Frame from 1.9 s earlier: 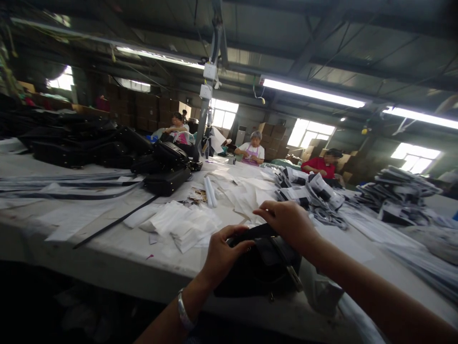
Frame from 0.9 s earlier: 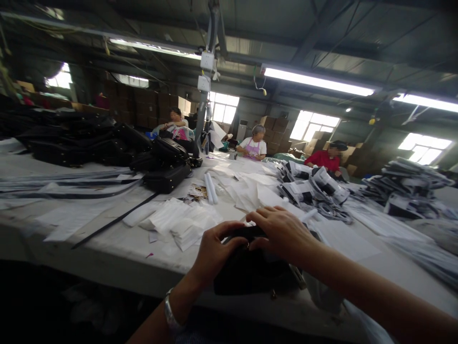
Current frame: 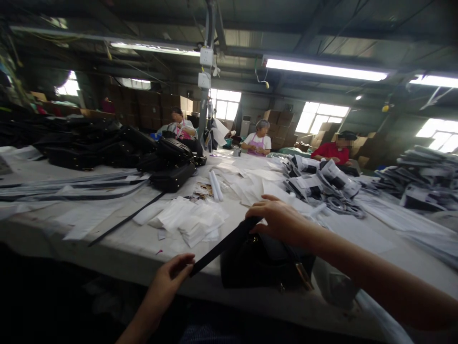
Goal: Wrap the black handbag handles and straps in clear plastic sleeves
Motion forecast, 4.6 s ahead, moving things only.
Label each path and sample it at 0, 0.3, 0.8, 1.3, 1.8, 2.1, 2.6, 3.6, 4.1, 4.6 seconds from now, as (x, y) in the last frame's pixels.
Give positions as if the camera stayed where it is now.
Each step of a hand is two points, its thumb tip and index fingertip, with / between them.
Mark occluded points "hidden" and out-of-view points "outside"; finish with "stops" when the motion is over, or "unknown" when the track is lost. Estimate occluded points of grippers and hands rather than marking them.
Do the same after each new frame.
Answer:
black handbag: (263, 260) (252, 258) (271, 251) (268, 249) (260, 249) (259, 248) (264, 250) (277, 264) (277, 267) (281, 271)
long clear plastic handle sleeve: hidden (295, 222) (287, 220) (288, 220) (282, 219) (279, 219) (285, 221) (323, 217) (316, 213) (320, 193)
left hand: (195, 261)/(193, 255) (231, 245)/(232, 236) (235, 232)/(235, 231) (237, 235)/(238, 234) (235, 234)/(237, 232) (236, 235)/(237, 234) (239, 240)/(238, 235) (272, 209)/(273, 200) (279, 206)/(275, 213) (289, 213)/(280, 223)
right hand: (253, 229)/(244, 223) (264, 234)/(259, 228) (240, 239)/(239, 232) (240, 236)/(241, 238) (239, 236)/(242, 238) (240, 236)/(242, 238) (241, 239)/(242, 240) (297, 187)/(293, 192) (292, 195)/(276, 202) (307, 186)/(298, 188)

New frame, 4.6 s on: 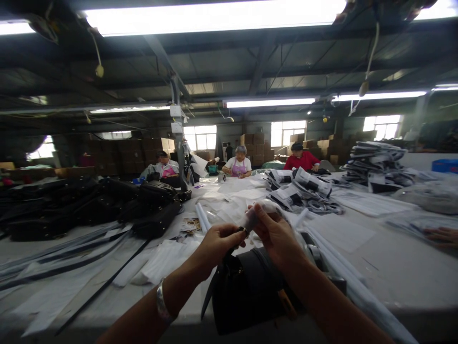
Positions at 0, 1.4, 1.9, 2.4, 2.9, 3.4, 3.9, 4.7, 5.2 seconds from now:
black handbag: (250, 290) (250, 288) (252, 285) (260, 286) (265, 287) (269, 287) (258, 257) (242, 234) (231, 233)
long clear plastic handle sleeve: (268, 208) (258, 207) (260, 208) (259, 201) (257, 208) (253, 218) (250, 184) (251, 202) (249, 213)
left hand: (249, 232)/(247, 242) (238, 232)/(241, 228) (233, 230)/(241, 228) (237, 237)/(231, 215) (237, 208)/(231, 217) (224, 206)/(217, 224) (227, 190)/(224, 194) (246, 208)/(255, 213) (218, 229)/(223, 228)
right hand: (256, 205)/(254, 208) (241, 239)/(244, 225) (246, 215)/(246, 212) (270, 195)/(259, 203) (278, 226)/(272, 210) (279, 230)/(283, 240) (269, 182)/(267, 196) (250, 194)/(243, 201) unknown

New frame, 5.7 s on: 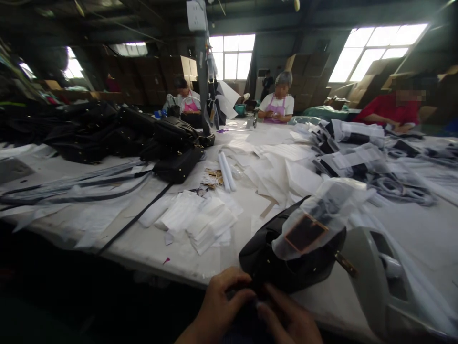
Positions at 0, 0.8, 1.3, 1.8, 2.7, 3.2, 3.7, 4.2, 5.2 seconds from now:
black handbag: (292, 253) hidden hidden hidden (299, 257) (295, 257) (300, 257) (307, 257) (298, 246)
short clear plastic sleeve: hidden hidden (191, 202) (214, 222) (222, 292) (213, 316) (231, 325) (241, 293) (253, 267)
long clear plastic handle sleeve: (326, 212) hidden hidden hidden (340, 210) (335, 203) (328, 208) (324, 208) (311, 196)
left hand: (254, 292)/(254, 289) (198, 202)/(196, 200) (192, 204)/(190, 201) (207, 235)/(201, 206) (221, 310)/(213, 304) (213, 325)/(208, 317) (245, 293)/(240, 290) (262, 266)/(260, 264) (246, 275)/(254, 270)

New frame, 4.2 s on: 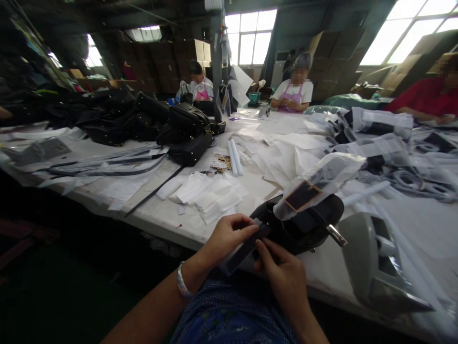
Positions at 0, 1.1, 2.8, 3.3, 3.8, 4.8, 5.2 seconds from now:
black handbag: (301, 225) (293, 215) hidden hidden hidden (287, 221) (290, 226)
short clear plastic sleeve: (240, 248) (252, 230) hidden hidden hidden (253, 241) (252, 243)
long clear plastic handle sleeve: (321, 183) (310, 172) hidden hidden hidden (326, 193) (318, 195)
left hand: (259, 229)/(258, 229) (246, 236)/(252, 233) unknown
right hand: (258, 242)/(254, 242) (255, 229)/(250, 243) (412, 276)/(399, 282) outside/(434, 305) (378, 310)/(370, 308) (257, 245)/(251, 249) (254, 243)/(247, 242)

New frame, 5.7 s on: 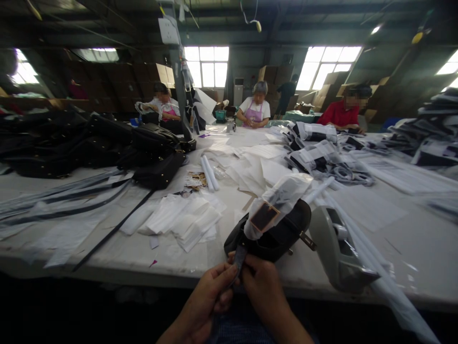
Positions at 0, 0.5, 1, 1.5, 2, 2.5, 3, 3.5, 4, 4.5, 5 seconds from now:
black handbag: (269, 232) (270, 231) (269, 234) (275, 243) (256, 208) (256, 230) (257, 222) (258, 223) stops
short clear plastic sleeve: (238, 261) (231, 283) (228, 273) (239, 274) hidden hidden hidden hidden hidden hidden hidden
short clear plastic sleeve: hidden hidden hidden hidden hidden hidden hidden hidden hidden (172, 211) (196, 229)
long clear plastic handle sleeve: (283, 199) (285, 196) (284, 195) (286, 182) (270, 138) (266, 187) (267, 186) (268, 187) (264, 187) stops
left hand: (238, 266)/(236, 279) (231, 278)/(236, 296) (218, 274)/(223, 275) (243, 249)/(249, 232) (219, 237)/(207, 211) (236, 266)/(234, 257) (191, 222)/(195, 225) (179, 205)/(177, 202) (175, 199)/(167, 187) (183, 200)/(182, 195) (190, 228)/(187, 223)
right hand: (239, 264)/(227, 261) (239, 255)/(230, 260) (248, 272)/(245, 275) (309, 126)/(284, 147) (310, 105)/(291, 126) (285, 197)/(286, 196) (235, 257)/(233, 266) (236, 258)/(232, 266) (236, 257)/(231, 265) (237, 258)/(232, 267) (234, 260)/(228, 260)

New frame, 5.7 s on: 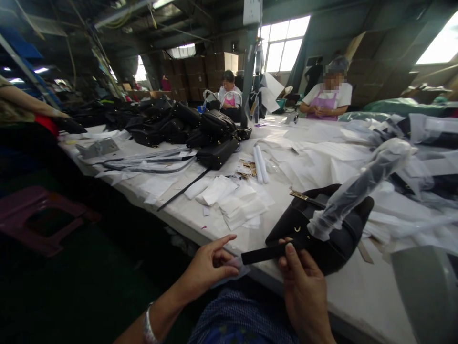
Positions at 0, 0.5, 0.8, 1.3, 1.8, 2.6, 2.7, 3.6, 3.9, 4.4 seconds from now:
black handbag: (318, 229) (320, 229) (321, 231) (320, 230) (321, 230) (328, 228) (326, 228) (318, 228) (321, 229) (327, 230)
short clear plastic sleeve: (233, 269) (234, 270) (234, 276) (231, 276) (233, 278) (272, 261) (272, 262) (288, 249) (277, 266) (288, 255)
long clear plastic handle sleeve: (361, 186) (366, 188) (368, 188) (369, 188) (352, 185) (352, 186) (351, 188) stops
left hand: (240, 272)/(234, 236) (244, 272)/(240, 238) (241, 276)/(238, 240) (239, 274)/(236, 239) (252, 266)/(248, 237) (290, 237)/(287, 226) (286, 238)/(284, 230) (281, 269)/(296, 260) (266, 301)/(285, 296) (291, 260)/(283, 257)
right hand: (285, 246)/(286, 241) (288, 249)/(285, 243) (289, 250)/(288, 244) (289, 250)/(289, 244) (282, 250)/(276, 246) (290, 250)/(287, 263) (289, 250)/(287, 263) (289, 247)/(285, 266) (295, 246)/(293, 271) (294, 248)/(292, 272)

